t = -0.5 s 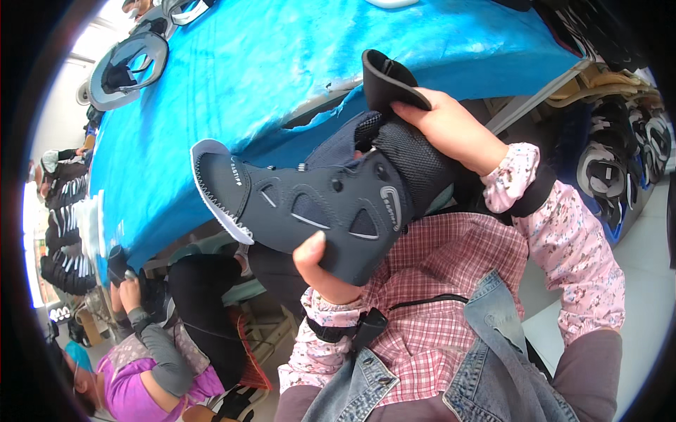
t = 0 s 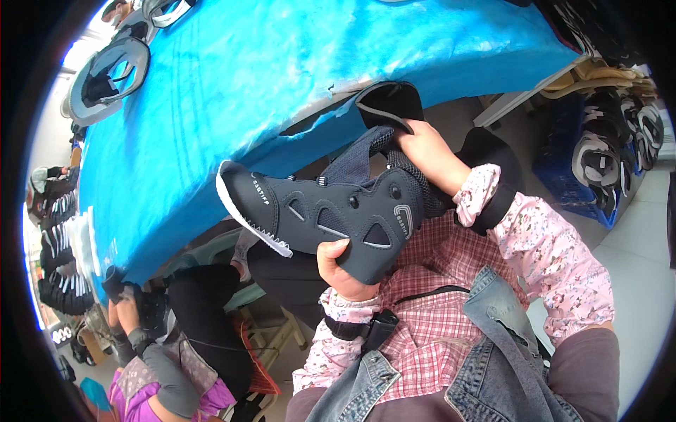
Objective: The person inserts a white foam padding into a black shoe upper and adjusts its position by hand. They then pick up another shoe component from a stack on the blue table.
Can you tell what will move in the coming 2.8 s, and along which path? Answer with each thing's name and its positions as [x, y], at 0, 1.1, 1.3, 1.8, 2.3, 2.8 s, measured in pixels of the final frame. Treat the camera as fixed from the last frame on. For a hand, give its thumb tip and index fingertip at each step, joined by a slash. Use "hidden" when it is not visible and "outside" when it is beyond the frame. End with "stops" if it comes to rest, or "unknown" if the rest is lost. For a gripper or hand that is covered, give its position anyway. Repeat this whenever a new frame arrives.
dark gray boot upper: [330, 214] [329, 209] [327, 205] [336, 212] [344, 210] [345, 206]
black padded boot liner: [401, 142] [403, 134] [401, 130] [377, 136] [388, 137] [391, 135]
left hand: [329, 245]/[348, 202] [334, 227]/[353, 194] [333, 228]/[358, 199] [329, 223]/[352, 194] [337, 222]/[359, 196] [338, 216]/[362, 189]
right hand: [389, 128]/[385, 126] [402, 129]/[401, 109] [396, 127]/[398, 106] [384, 130]/[384, 126] [390, 129]/[392, 133] [388, 118]/[389, 120]

